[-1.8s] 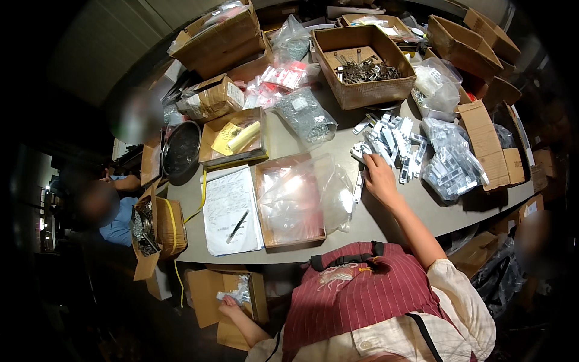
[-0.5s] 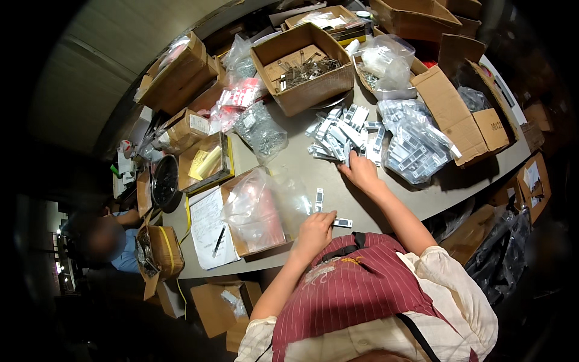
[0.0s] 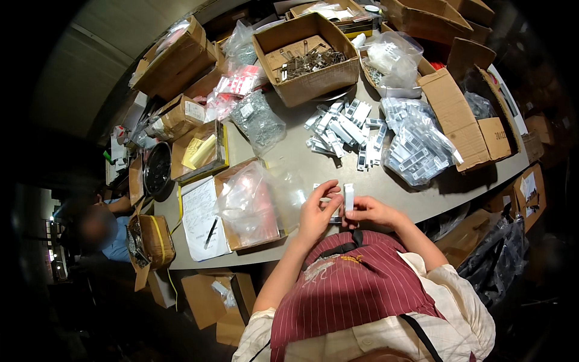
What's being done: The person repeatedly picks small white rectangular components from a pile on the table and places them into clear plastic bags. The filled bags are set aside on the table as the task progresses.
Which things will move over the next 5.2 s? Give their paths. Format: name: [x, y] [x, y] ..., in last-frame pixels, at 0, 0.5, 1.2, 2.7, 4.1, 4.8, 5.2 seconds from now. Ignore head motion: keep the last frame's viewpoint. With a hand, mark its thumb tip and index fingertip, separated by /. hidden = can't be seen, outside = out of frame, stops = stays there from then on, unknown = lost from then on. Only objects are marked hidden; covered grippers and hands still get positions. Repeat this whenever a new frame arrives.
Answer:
white rectangular latch component: [349, 198] [344, 200] [354, 187] [336, 224] stops
white rectangular latch component: [362, 160] [362, 160] [362, 160] [362, 152] [351, 195] [342, 196] [340, 207]
left hand: [339, 198]/[336, 187] [338, 194]/[331, 189] [344, 201]/[342, 200] [321, 199]/[329, 196] [319, 197]/[326, 202] [348, 210]/[345, 216] [330, 213]/[336, 220]
right hand: [348, 212]/[341, 214] [350, 193]/[346, 206] [355, 186]/[351, 189] [358, 159]/[370, 142] [354, 185]/[349, 195] [347, 192]/[344, 193] [344, 196]/[348, 198]

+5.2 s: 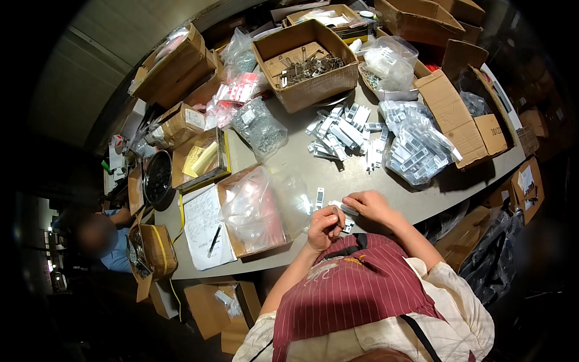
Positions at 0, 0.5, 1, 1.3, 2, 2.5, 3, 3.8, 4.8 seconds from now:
white rectangular latch component: hidden [366, 155] [357, 166] [350, 161] [351, 209] [354, 197] [351, 197] [346, 204] hidden
white rectangular latch component: hidden hidden hidden hidden [375, 165] [375, 165] [375, 165] [375, 165] [359, 204]
left hand: [337, 215]/[342, 222] [332, 203]/[336, 215] [338, 203]/[341, 211] [335, 202]/[339, 209] [334, 194]/[340, 203] [318, 196]/[326, 204] [355, 209]/[349, 213] [339, 217]/[345, 215] [336, 193]/[345, 206]
right hand: [349, 198]/[352, 200] [369, 176]/[369, 163] [365, 182]/[370, 171] [355, 175]/[358, 159] [348, 201]/[348, 202] [354, 184]/[349, 192] [352, 185]/[347, 192] [350, 194]/[350, 190] [360, 200]/[355, 200]

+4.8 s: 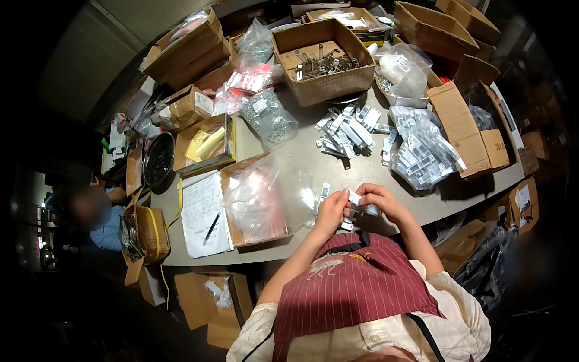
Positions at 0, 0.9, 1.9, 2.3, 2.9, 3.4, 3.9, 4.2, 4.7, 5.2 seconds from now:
white rectangular latch component: [363, 203] [365, 194] [360, 195] [361, 199] [357, 195] [353, 200] [353, 199] [350, 196] [350, 196] [354, 199]
left hand: [341, 190]/[347, 204] [355, 207]/[356, 209] [362, 210]/[356, 216] [359, 217]/[357, 222] [345, 199]/[344, 202] [343, 200]/[341, 201] [345, 203]/[343, 203] [347, 204]/[344, 204] [346, 204]/[342, 205] [331, 202]/[340, 207]
right hand: [364, 199]/[358, 199] [365, 182]/[361, 186] [364, 182]/[354, 188] [363, 182]/[351, 192] [360, 188]/[350, 187] [354, 198]/[351, 189] [353, 199]/[351, 188] [351, 203]/[351, 189] [352, 201]/[349, 187] [361, 190]/[349, 189]

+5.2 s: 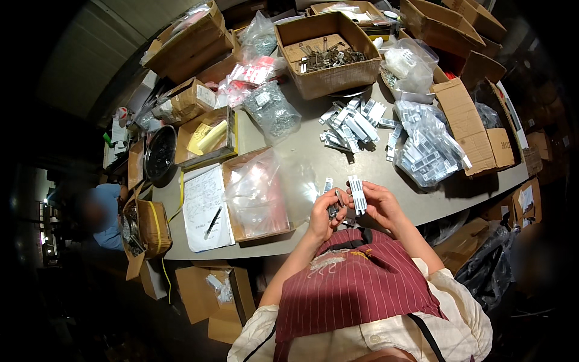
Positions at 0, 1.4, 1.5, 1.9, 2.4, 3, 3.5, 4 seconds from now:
white rectangular latch component: [391, 148] [391, 148] [391, 148] [389, 136] [386, 164] [368, 190] [376, 178] [377, 181]
clear plastic bag: [253, 186] [273, 189] [278, 186] [268, 186] stops
left hand: [333, 197]/[343, 202] [278, 186]/[282, 179] [275, 181]/[276, 175] [270, 162]/[273, 147] [344, 189]/[344, 171] [357, 185]/[358, 187] [358, 192]/[362, 193] [372, 201]/[362, 203]
right hand: [365, 186]/[353, 184] [367, 184]/[363, 176] [381, 164]/[382, 154] [387, 138]/[393, 129] [387, 162]/[385, 153] [367, 195]/[366, 191] [375, 180]/[372, 179] [378, 177]/[372, 178]

